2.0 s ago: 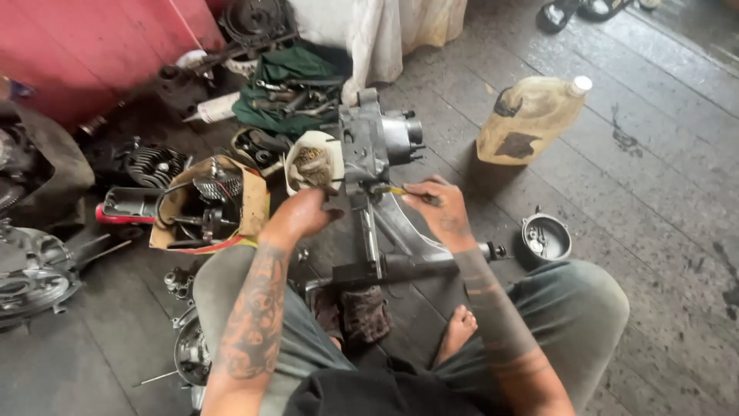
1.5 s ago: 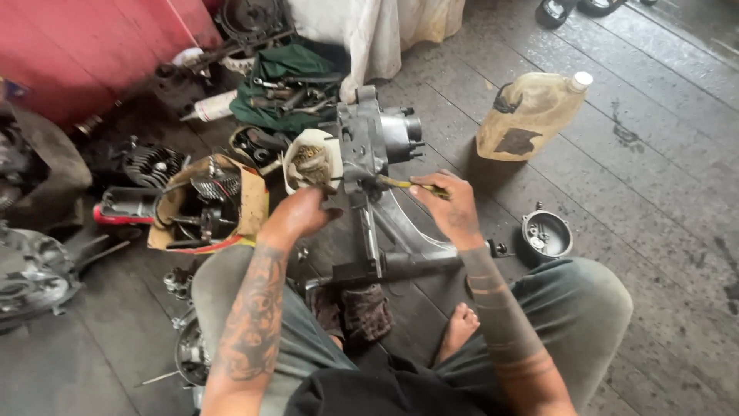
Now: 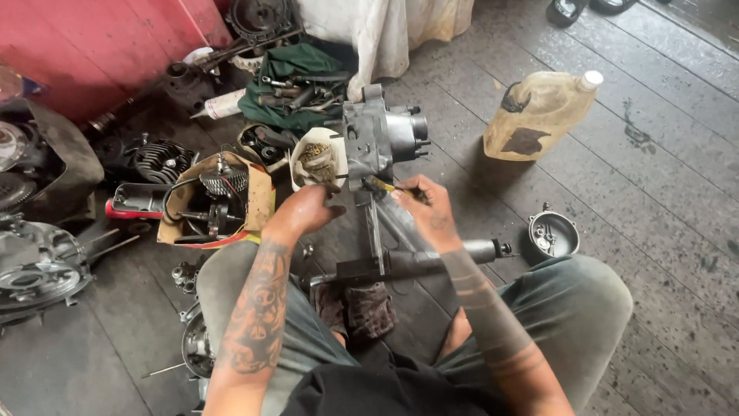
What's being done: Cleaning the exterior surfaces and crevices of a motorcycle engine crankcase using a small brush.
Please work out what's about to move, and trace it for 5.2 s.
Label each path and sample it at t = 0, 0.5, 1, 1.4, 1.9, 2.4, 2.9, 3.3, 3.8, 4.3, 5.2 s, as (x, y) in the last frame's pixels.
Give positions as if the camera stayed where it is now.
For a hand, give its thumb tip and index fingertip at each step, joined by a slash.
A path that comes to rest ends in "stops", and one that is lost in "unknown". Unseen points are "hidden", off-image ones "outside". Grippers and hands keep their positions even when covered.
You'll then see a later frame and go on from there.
small yellow-handled brush: (404, 192) (415, 188) (424, 185) (419, 189) (435, 193) (440, 193) (433, 196) (447, 197) (446, 182) (439, 169) (441, 143)
right hand: (388, 193)/(392, 188) (393, 192)/(401, 187) (402, 186)/(408, 184) (404, 193)/(408, 188) (415, 197)/(424, 193) (420, 197)/(430, 193) (418, 199)/(425, 194) (428, 198)/(436, 199) (422, 183)/(430, 181) (412, 176)/(417, 172) (416, 157)/(420, 156)

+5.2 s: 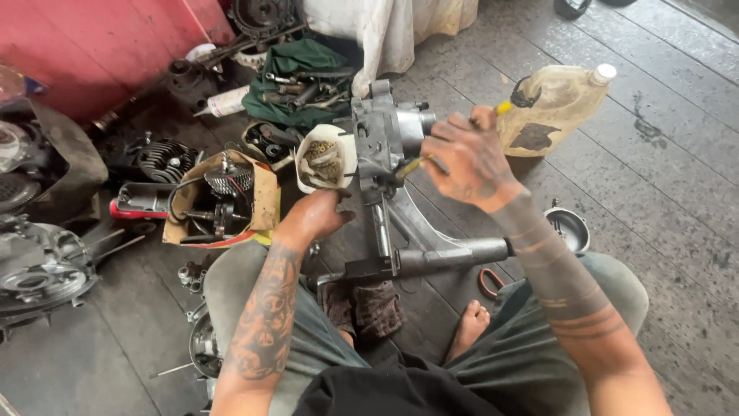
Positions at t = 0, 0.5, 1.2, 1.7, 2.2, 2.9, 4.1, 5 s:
small yellow-handled brush: (450, 143) (445, 147) (436, 157) (464, 126) (441, 145) (451, 143) (439, 158) (444, 144)
right hand: (424, 157)/(429, 156) (421, 162)/(421, 162) (415, 178)/(420, 172) (433, 145)/(438, 142) (415, 159)/(419, 156) (420, 153)/(427, 150) (414, 171)/(421, 170) (415, 153)/(421, 151)

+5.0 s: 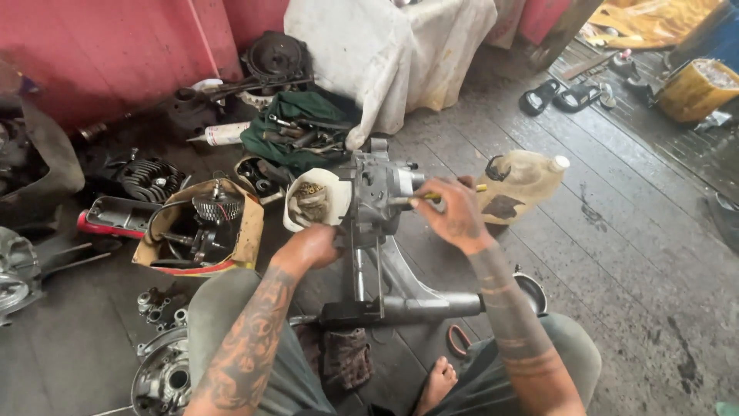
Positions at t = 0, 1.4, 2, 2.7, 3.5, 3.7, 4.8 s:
small yellow-handled brush: (436, 195) (413, 159) (411, 154) (395, 159) (398, 154) (399, 159) (444, 171)
left hand: (350, 253)/(334, 242) (339, 250)/(338, 236) (332, 246)/(331, 242) (329, 241)/(332, 237) (332, 245)/(332, 240) stops
right hand: (410, 200)/(416, 198) (384, 171)/(393, 170) (389, 169)/(395, 171) (374, 184)/(382, 186) (378, 186)/(385, 184) (379, 186)/(385, 183) (415, 176)/(419, 173)

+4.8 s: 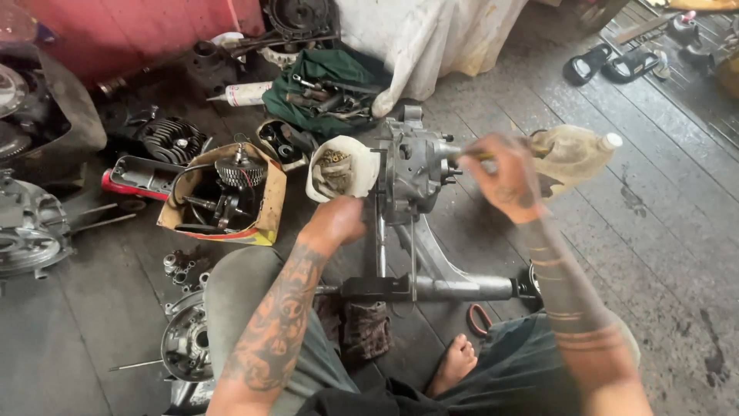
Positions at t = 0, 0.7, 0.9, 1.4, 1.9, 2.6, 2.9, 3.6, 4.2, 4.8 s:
small yellow-handled brush: (491, 154) (502, 164) (469, 183) (510, 160) (476, 177) (497, 173) (507, 153) (465, 135) (475, 121) (451, 123)
left hand: (358, 227)/(354, 218) (376, 236)/(366, 220) (367, 236)/(360, 217) (372, 240)/(363, 222) (370, 239)/(364, 222) (377, 239)/(370, 220) (373, 233)/(365, 218) (377, 220)/(370, 212) (373, 228)/(369, 221) (379, 226)/(374, 213)
right hand: (457, 157)/(462, 154) (465, 161)/(476, 157) (433, 193)/(445, 187) (471, 156)/(482, 156) (445, 178)/(456, 176) (456, 164)/(467, 164) (476, 151)/(482, 149) (435, 142)/(440, 140) (451, 116)/(456, 125) (420, 125)/(426, 131)

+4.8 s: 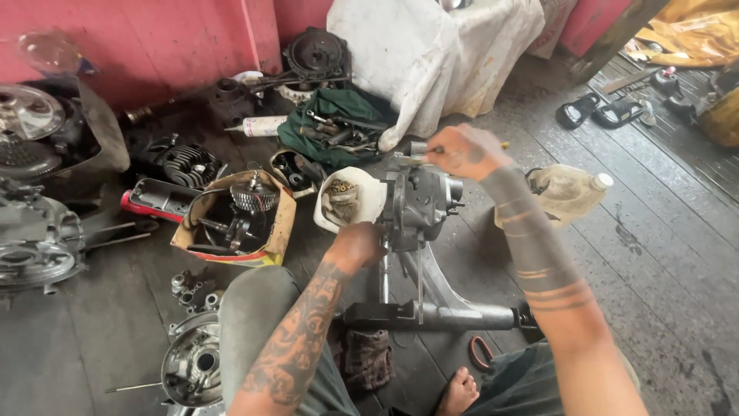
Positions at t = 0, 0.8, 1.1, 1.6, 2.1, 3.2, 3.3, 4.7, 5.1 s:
small yellow-handled brush: (454, 153) (462, 145) (455, 140) (482, 178) (481, 186) (457, 162) (455, 172) (447, 152) (445, 152)
left hand: (384, 249)/(380, 237) (379, 251)/(374, 244) (379, 251)/(371, 247) (371, 251)/(361, 247) (381, 256)/(379, 241) (385, 268)/(374, 256) (388, 269)/(375, 257) (382, 273)/(381, 256) (383, 273)/(380, 254)
right hand: (425, 154)/(430, 159) (443, 145)/(446, 146) (433, 146)/(439, 143) (454, 175)/(458, 177) (465, 183)/(469, 185) (450, 149)/(451, 161) (441, 166)/(443, 168) (423, 147)/(431, 151) (422, 150)/(428, 142)

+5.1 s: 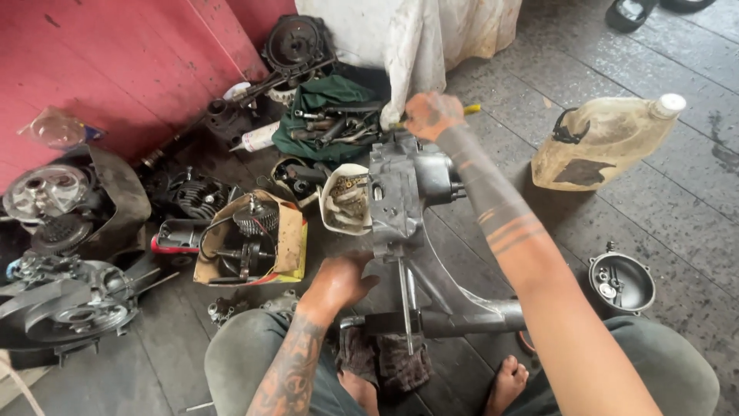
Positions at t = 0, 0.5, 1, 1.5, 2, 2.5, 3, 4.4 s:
small yellow-handled brush: (433, 118) (428, 117) (429, 118) (426, 119) (438, 128) (468, 144) (471, 180) (437, 190)
right hand: (405, 123)/(411, 111) (409, 124)/(414, 121) (409, 124)/(414, 122) (395, 129)/(409, 116) (418, 124)/(425, 131) (439, 141)/(443, 150) (438, 168)/(446, 170) (431, 183)/(436, 187)

